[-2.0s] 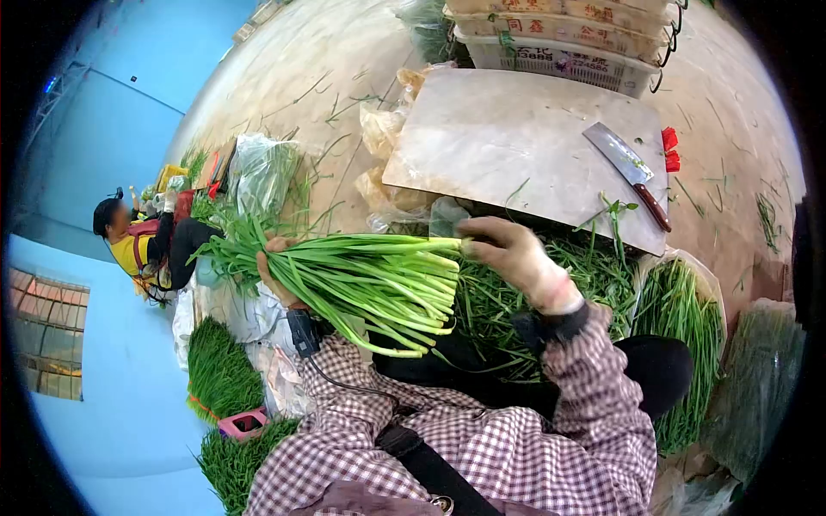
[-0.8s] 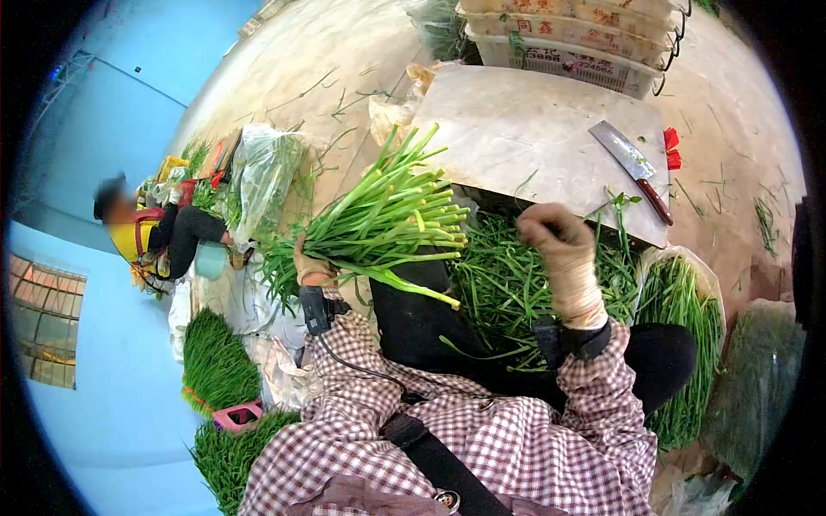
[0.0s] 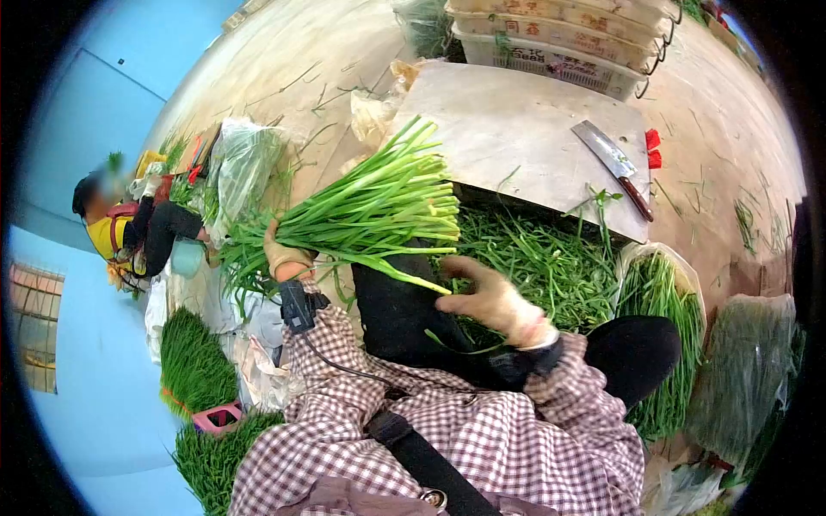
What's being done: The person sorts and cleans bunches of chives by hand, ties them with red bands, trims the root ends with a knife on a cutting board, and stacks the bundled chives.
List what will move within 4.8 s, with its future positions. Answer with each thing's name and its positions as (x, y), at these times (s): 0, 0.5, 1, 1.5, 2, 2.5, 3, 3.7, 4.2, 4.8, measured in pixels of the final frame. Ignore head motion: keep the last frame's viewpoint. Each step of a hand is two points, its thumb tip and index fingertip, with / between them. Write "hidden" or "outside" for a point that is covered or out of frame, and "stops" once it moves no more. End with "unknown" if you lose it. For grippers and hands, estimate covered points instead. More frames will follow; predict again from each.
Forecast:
bunch of green chives: (346, 217) (330, 215) (338, 206) (327, 128) (387, 101) (475, 118) (469, 145) (448, 146) (447, 147) (381, 154)
red tie band: hidden hidden hidden hidden hidden hidden hidden (677, 160) (663, 155) (634, 47)
left hand: (272, 219)/(288, 213) (260, 212)/(277, 204) (259, 203)/(286, 190) (229, 112)/(250, 105) (294, 68)/(310, 70) (406, 35)/(423, 30) (413, 82)/(422, 75) (397, 95)/(410, 86) (395, 94)/(405, 84) (318, 119)/(334, 109)
right hand: (445, 295)/(449, 266) (468, 270)/(474, 245) (488, 252)/(481, 244) (590, 193)/(608, 183) (473, 315)/(462, 282) (681, 206)/(681, 203) (660, 146)/(665, 142) (699, 150)/(693, 155) (675, 147)/(671, 145) (678, 33)/(668, 18)

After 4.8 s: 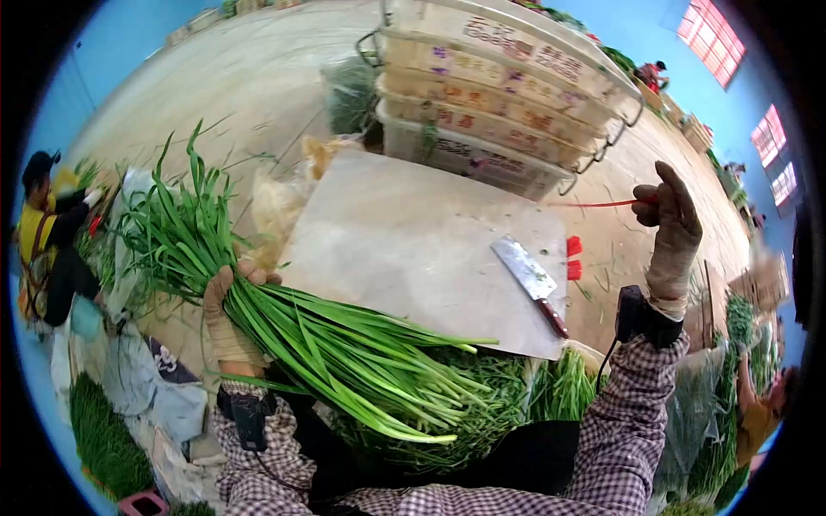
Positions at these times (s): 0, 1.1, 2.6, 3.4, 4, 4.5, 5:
bunch of green chives: (287, 325) (347, 265) (345, 237) (347, 241) (340, 224) (351, 215) (375, 229)
red tie band: (600, 204) (424, 229) (407, 293) (414, 273) (416, 289) stops
left hand: (213, 272)/(231, 255) (316, 213)/(326, 214) (401, 285)/(422, 233) (407, 279)/(417, 245) (412, 280)/(426, 239) (411, 285)/(441, 220) (453, 278)/(480, 226)
right hand: (658, 193)/(649, 168) (440, 221)/(431, 208) (443, 229)/(446, 219) (429, 218)/(428, 209) (484, 297)/(489, 249) (582, 386)/(601, 381) (569, 369)/(592, 364)

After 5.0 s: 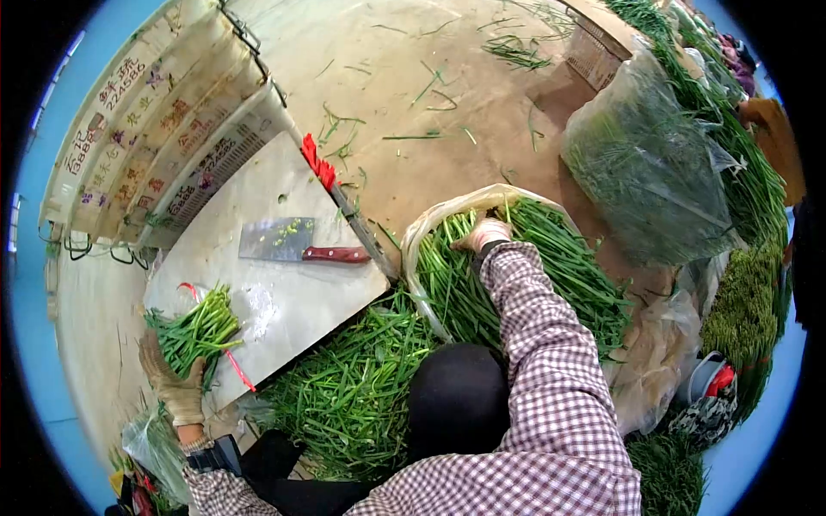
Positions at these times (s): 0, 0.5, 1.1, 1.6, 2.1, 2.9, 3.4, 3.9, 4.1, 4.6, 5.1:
bunch of green chives: (194, 332) (145, 430) stops
bunch of green chives: hidden (464, 256) (510, 258) (512, 287) (470, 317) (483, 294) (532, 485) hidden (152, 238) (230, 301) (266, 268)
left hand: (200, 358)/(152, 331) (332, 282)/(295, 253) (417, 281)/(401, 251) (528, 322)/(500, 241) (455, 312)/(463, 283) (519, 309)/(515, 266) outside/(724, 350) unknown
right hand: (454, 247)/(486, 208) (444, 249)/(470, 205) (518, 257)/(529, 208) (493, 298)/(513, 252) (487, 252)/(502, 226) (521, 285)/(500, 239) unknown

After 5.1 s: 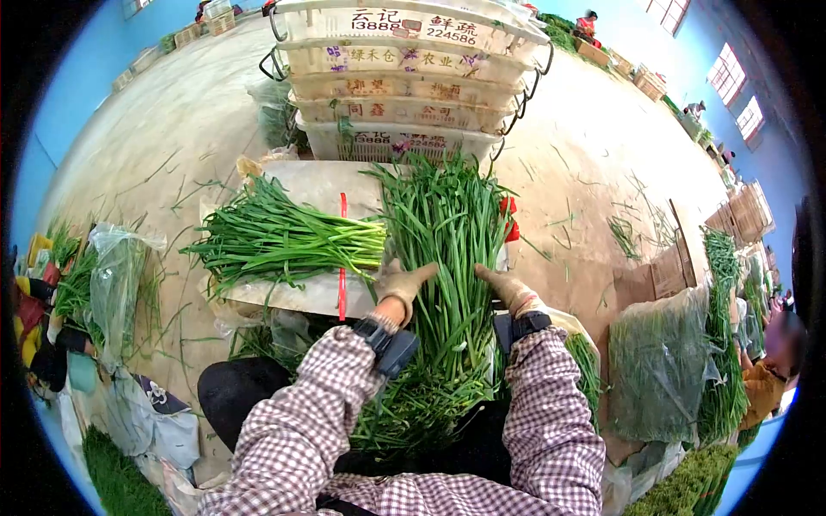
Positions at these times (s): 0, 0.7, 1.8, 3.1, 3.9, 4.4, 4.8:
bunch of green chives: (448, 252) (483, 210) (361, 184) (163, 369) (144, 355) (158, 350) (164, 329)
left hand: (429, 268)/(400, 265) (503, 300)/(487, 242) (428, 218)/(422, 195) (53, 334)/(46, 303) (46, 332)/(44, 309) (70, 305)/(74, 274) (94, 278)/(109, 274)
right hand: (474, 266)/(480, 275) (456, 319)/(474, 283) (435, 329)/(487, 287) (428, 426)/(421, 426) (402, 430)/(396, 409) (303, 438)/(303, 421) (406, 405)/(410, 392)

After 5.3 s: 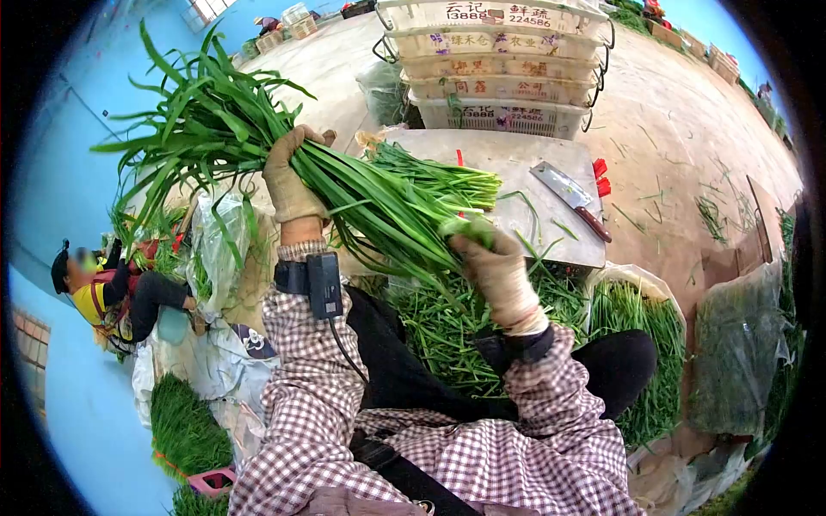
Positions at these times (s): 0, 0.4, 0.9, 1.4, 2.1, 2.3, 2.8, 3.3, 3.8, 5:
bunch of green chives: (336, 181) (322, 163) (317, 179) (315, 203) (322, 273) (319, 279) (322, 280) (332, 277) (331, 294) (321, 328)
left hand: (293, 130)/(306, 134) (243, 128)/(254, 129) (237, 150)/(247, 154) (235, 184)/(244, 184) (255, 274)/(264, 272) (255, 278)/(264, 277) (258, 269)/(268, 269) (263, 287)/(270, 279) (268, 285)/(281, 280) (242, 305)/(245, 281)
right hand: (457, 239)/(457, 239) (511, 326)/(514, 294) (500, 208)/(491, 211) (490, 219)/(487, 214) (399, 309)/(402, 312) (421, 278)/(422, 270) (423, 263)/(419, 254) (402, 323)/(400, 309) (413, 297)/(427, 262) (513, 325)/(511, 314)

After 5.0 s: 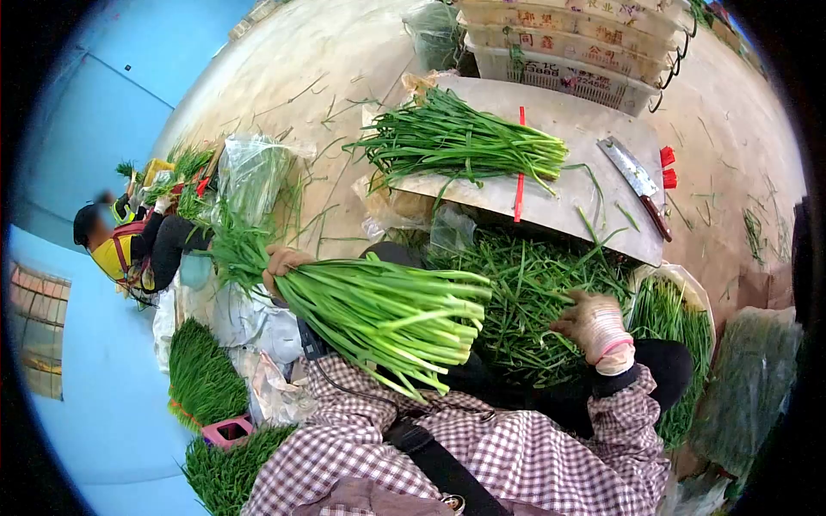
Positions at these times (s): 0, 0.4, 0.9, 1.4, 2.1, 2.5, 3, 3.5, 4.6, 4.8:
bunch of green chives: (355, 303) (349, 302) (323, 313) (313, 353) (520, 109) (674, 90) (677, 131) (607, 165) (615, 166) (616, 170)
left hand: (264, 275)/(268, 248) (255, 285)/(247, 258) (230, 314)/(219, 288) (148, 356)/(149, 370) (424, 7)/outside (701, 99)/(690, 81) (704, 102)/(692, 89) (601, 217)/(572, 193) (610, 185)/(603, 200) (615, 208)/(581, 195)
right hand: (566, 320)/(565, 307) (471, 308)/(471, 280) (565, 334)/(560, 327) (552, 271)/(554, 260) (638, 285)/(648, 246) (640, 168)/(689, 119) (667, 132)/(662, 118) (613, 146)/(624, 148) (633, 202)/(630, 202) (648, 205)/(642, 214)

